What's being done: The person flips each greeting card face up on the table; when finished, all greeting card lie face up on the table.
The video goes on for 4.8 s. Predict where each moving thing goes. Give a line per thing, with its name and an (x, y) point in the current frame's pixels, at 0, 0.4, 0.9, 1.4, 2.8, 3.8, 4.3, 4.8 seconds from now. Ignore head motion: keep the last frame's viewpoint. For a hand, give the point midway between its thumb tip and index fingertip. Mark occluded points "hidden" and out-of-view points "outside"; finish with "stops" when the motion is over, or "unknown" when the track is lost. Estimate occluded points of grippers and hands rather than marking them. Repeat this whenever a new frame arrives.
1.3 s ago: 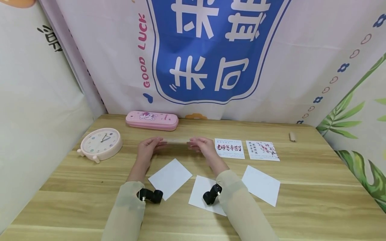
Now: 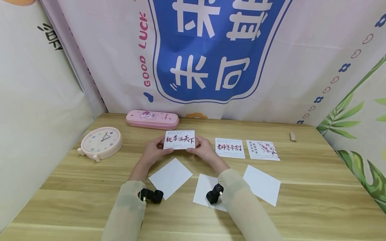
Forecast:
white greeting card with red calligraphy: (180, 140) (182, 138) (189, 139) (194, 142) (196, 145) stops
left hand: (165, 142) (168, 141) (173, 141) (178, 144) (180, 147) (182, 148) (178, 144) (174, 133)
right hand: (185, 142) (186, 141) (195, 141) (201, 145) (202, 149) (203, 148) (202, 143) (212, 135)

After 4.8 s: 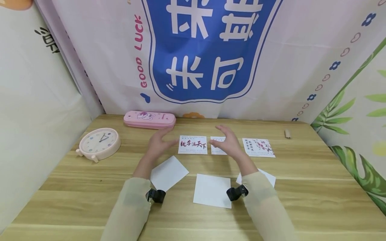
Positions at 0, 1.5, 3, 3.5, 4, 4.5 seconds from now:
sunflower greeting card: (263, 178) (257, 181) (257, 180) (258, 182) stops
left hand: (171, 132) (237, 167) (236, 177) stops
right hand: (208, 133) (263, 174) (265, 179) (266, 178) (265, 181) (264, 182)

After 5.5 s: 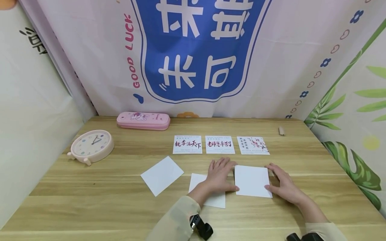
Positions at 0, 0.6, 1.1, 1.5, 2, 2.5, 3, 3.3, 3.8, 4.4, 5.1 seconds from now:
sunflower greeting card: (253, 181) (254, 176) (256, 172) (255, 168) (254, 167) (256, 167) (265, 170) (265, 172) (263, 176) stops
left hand: (232, 174) (232, 167) (235, 169) (233, 167) (231, 163) (236, 168) (246, 172) (246, 173) (244, 178) unknown
right hand: (259, 176) (263, 172) (268, 169) (264, 168) (263, 166) (263, 171) (270, 173) (272, 176) (270, 179) (271, 179) (260, 168)

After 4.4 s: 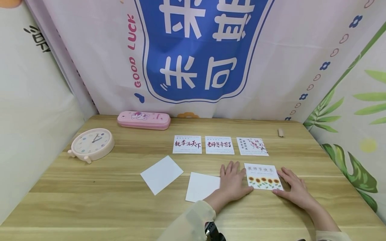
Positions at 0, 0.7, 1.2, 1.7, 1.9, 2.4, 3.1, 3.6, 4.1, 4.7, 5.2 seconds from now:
beige greeting card: (204, 188) (204, 188) (204, 188) (206, 189) (207, 189) (208, 188) (206, 189) (206, 189) (206, 185) (208, 175) (208, 172)
right hand: (269, 179) (258, 168) (224, 170) (213, 183) (213, 186) (214, 186) (214, 188) (214, 187) (214, 179) (219, 176) (221, 170)

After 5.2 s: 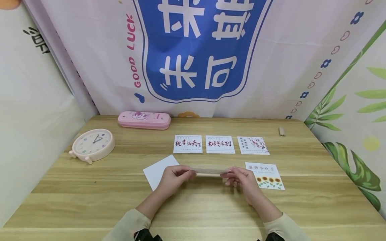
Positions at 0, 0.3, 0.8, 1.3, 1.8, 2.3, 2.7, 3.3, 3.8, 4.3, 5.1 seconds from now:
beige greeting card: (209, 172) (209, 170) (209, 168) (213, 166) (225, 165) (228, 171) (226, 173) stops
left hand: (189, 172) (188, 167) (188, 165) (194, 169) (206, 169) (209, 175) (207, 177) (207, 176) (201, 170) (168, 164) (153, 175)
right hand: (222, 170) (220, 170) (220, 168) (221, 169) (232, 169) (235, 175) (232, 177) unknown

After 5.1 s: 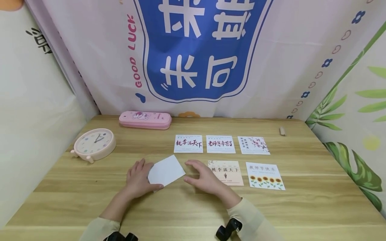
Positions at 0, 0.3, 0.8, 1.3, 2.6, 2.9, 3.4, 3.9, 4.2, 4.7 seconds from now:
white greeting card with red calligraphy: (166, 172) (168, 176) (169, 178) (170, 179) (170, 178) (171, 172) (177, 166) (182, 163) (186, 164) (186, 167)
left hand: (153, 175) (156, 176) (157, 176) (154, 174) (152, 167) (151, 168) (154, 164) (160, 164) (164, 165) (165, 167)
right hand: (179, 170) (178, 174) (178, 182) (179, 177) (181, 170) (183, 168) (190, 163) (195, 165) stops

